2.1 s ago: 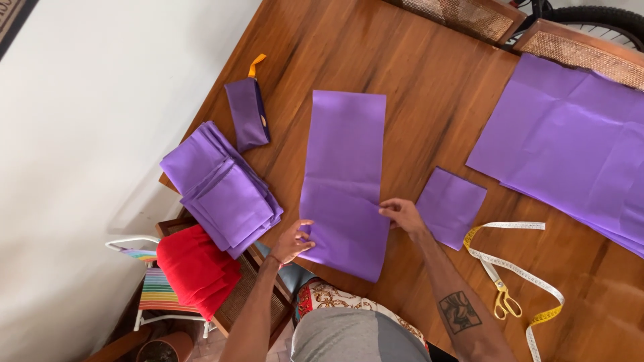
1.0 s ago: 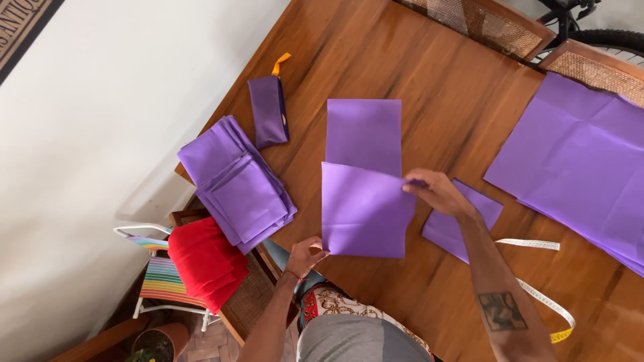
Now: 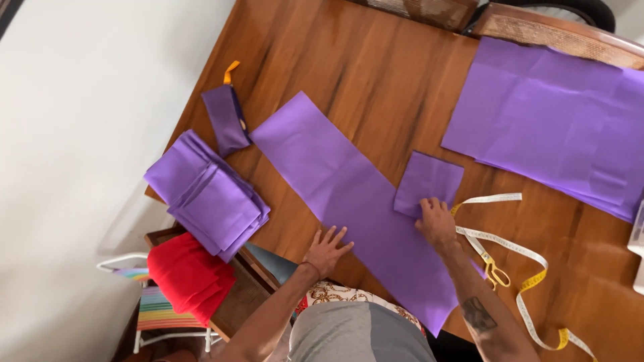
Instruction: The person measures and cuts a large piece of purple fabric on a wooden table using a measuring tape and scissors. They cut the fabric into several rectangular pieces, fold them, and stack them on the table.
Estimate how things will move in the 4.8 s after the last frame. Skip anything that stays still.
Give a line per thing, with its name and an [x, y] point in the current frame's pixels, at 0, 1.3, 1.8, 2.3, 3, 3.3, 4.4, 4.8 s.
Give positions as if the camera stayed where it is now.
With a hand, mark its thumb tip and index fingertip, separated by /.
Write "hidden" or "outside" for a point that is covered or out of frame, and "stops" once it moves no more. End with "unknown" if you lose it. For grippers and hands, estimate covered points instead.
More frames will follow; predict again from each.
long purple fabric strip: [360, 206] [380, 215] [386, 227] [403, 229] [415, 239] [414, 232] [323, 132] [342, 109]
small folded purple fabric square: [429, 186] [209, 200] stops
gold-handled scissors: [490, 265] [493, 262] [499, 252] [513, 239] [555, 246] [584, 250] [606, 255] [594, 249]
yellow and white measuring tape: [513, 247] [513, 247] [514, 245] [513, 225] [560, 221] [568, 254] [591, 264] [616, 259]
left hand: [333, 257]/[355, 244] [320, 211]/[324, 212] [354, 253]/[373, 244] [377, 257]/[391, 247] [376, 264]/[391, 260] [374, 259]/[391, 257] [342, 175]/[332, 160] [339, 175]/[341, 162]
right hand: [419, 222]/[422, 204] [496, 274]/[495, 271] [520, 262]/[518, 252] [531, 254]/[533, 247] [546, 255]/[558, 253] [572, 265]/[581, 276] [586, 257]/[596, 267] [587, 268]/[575, 262]

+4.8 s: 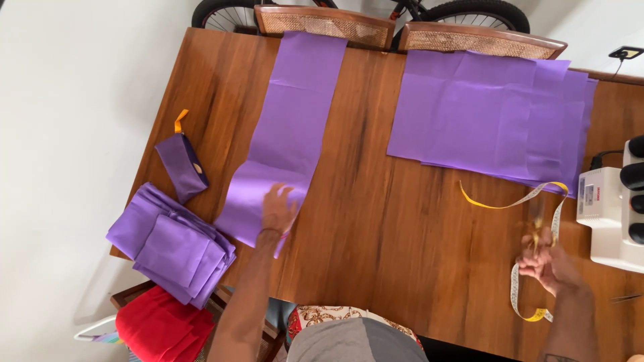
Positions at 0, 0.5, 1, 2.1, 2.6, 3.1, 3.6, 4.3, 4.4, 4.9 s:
long purple fabric strip: [285, 139] [306, 148] [316, 155] [319, 176] stops
gold-handled scissors: [536, 229] [441, 250] [405, 262] [389, 259] [401, 266] [395, 265] [384, 262] [375, 264] [369, 263] [376, 260]
yellow and white measuring tape: [548, 236] [530, 252] stops
left hand: [294, 202]/[294, 189] [310, 248]/[313, 234] [331, 255]/[349, 238] [318, 263]/[355, 250] [316, 264]/[355, 260] [321, 257]/[357, 260] [329, 251]/[359, 259] [328, 250]/[359, 258] [328, 250]/[359, 258] [307, 265]/[356, 256]
right hand: [533, 249]/[523, 245] [449, 275]/[450, 249] [417, 284]/[411, 260] [407, 279]/[395, 254] [419, 286]/[409, 260] [412, 283]/[402, 258] [401, 279]/[388, 256] [389, 282]/[377, 260] [385, 282]/[373, 260] [391, 273]/[378, 256]

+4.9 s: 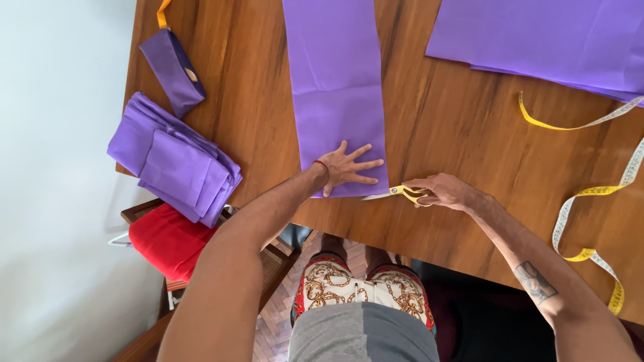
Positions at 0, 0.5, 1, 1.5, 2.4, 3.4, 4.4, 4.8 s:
long purple fabric strip: [337, 85] [336, 86] [336, 87] [337, 88] [335, 88] [336, 74] [355, 138] [393, 152]
gold-handled scissors: [399, 190] [391, 191] [384, 192] [370, 193] [335, 202] [411, 225] [540, 190] [562, 201]
left hand: [321, 192]/[376, 184] [320, 187]/[376, 182] [341, 174]/[377, 182] [347, 172]/[378, 182] [351, 173]/[379, 183] [347, 196]/[379, 195] [411, 242]/[403, 241] [384, 155]/[372, 128]
right hand: [415, 205]/[402, 185] [404, 210]/[394, 186] [395, 209]/[386, 189] [386, 209]/[376, 191] [346, 219]/[336, 199] [414, 246]/[409, 223] [507, 207]/[518, 195] [523, 211]/[549, 202]

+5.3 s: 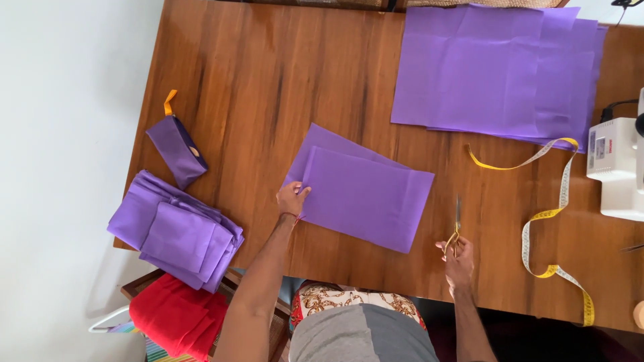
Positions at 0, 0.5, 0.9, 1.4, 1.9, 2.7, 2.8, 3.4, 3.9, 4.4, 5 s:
long purple fabric strip: [357, 191] [356, 184] [353, 181] [354, 181] [342, 174] [332, 176] [333, 175] [333, 173] [333, 163] stops
gold-handled scissors: [457, 231] [415, 215] [389, 213] [390, 218] [386, 208] [427, 236] [421, 248] [391, 233] [367, 240] [365, 239] [360, 236]
left hand: [311, 186]/[304, 183] [307, 164]/[300, 161] [298, 157]/[295, 156] [297, 156]/[293, 153] [353, 212]/[368, 198] [375, 200]/[384, 182] [378, 196]/[383, 180] [383, 195]/[387, 167] [364, 207]/[386, 177] [364, 215]/[391, 173] [358, 220]/[389, 176]
right hand: [442, 240]/[456, 235] [407, 236]/[417, 224] [388, 234]/[396, 218] [388, 237]/[395, 221] [386, 229]/[392, 212] [419, 249]/[423, 247] [416, 254]/[410, 260] [401, 233]/[383, 243] [373, 244]/[356, 251] [374, 246]/[357, 253] [365, 244]/[350, 250]

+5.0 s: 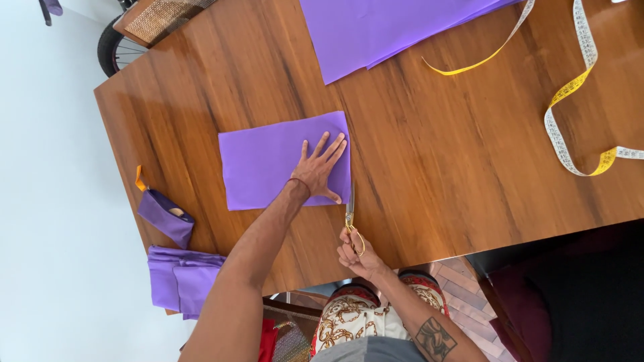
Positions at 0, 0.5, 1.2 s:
long purple fabric strip: [285, 163] [286, 167] [286, 177]
left hand: [338, 206]/[347, 144] [335, 213]/[346, 150] [333, 225]/[346, 163]

